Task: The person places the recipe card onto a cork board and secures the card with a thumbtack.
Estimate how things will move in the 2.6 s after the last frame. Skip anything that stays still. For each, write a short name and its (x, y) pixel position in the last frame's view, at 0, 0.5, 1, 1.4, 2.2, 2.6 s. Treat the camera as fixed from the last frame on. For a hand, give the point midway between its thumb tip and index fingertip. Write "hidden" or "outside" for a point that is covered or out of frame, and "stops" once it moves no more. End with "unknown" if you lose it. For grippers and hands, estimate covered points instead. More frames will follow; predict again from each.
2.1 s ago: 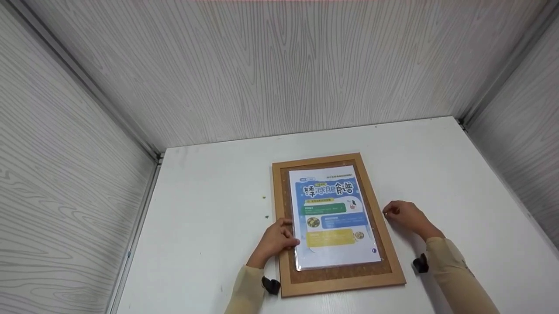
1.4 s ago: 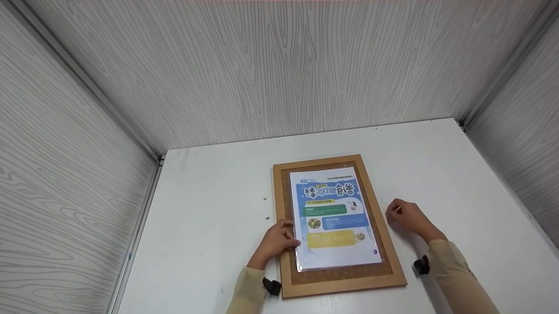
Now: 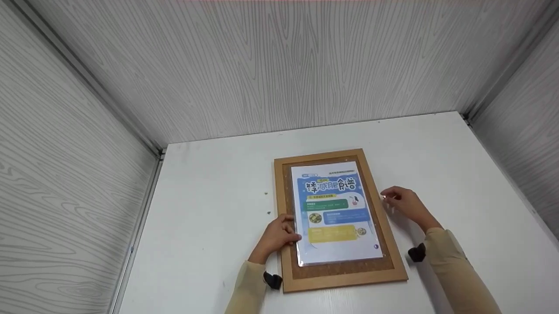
small metal thumbtack: (383, 197) (377, 183) (367, 171) (361, 167) (356, 169) (355, 171)
right hand: (380, 193) (373, 177) (364, 167) (359, 163) (353, 164) (353, 167)

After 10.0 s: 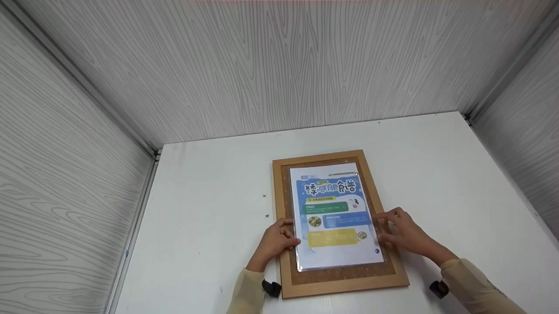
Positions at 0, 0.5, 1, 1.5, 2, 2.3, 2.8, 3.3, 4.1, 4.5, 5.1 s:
left hand: (293, 226) (293, 226) (293, 227) (289, 225) (268, 215) (264, 212) (264, 211) (264, 212) (260, 213) stops

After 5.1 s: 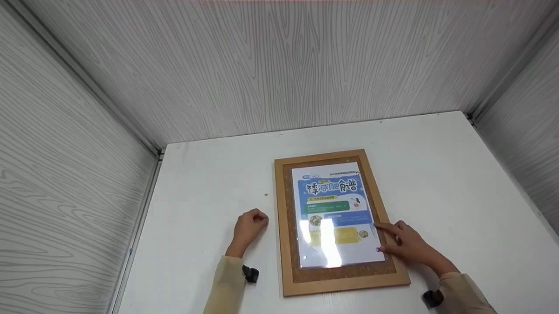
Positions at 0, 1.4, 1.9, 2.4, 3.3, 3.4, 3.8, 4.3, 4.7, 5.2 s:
small metal thumbtack: (266, 218) (304, 248) (305, 255) (307, 257) (307, 257) (307, 258) (307, 256) hidden hidden hidden
left hand: (264, 215) (300, 246) (303, 251) stops

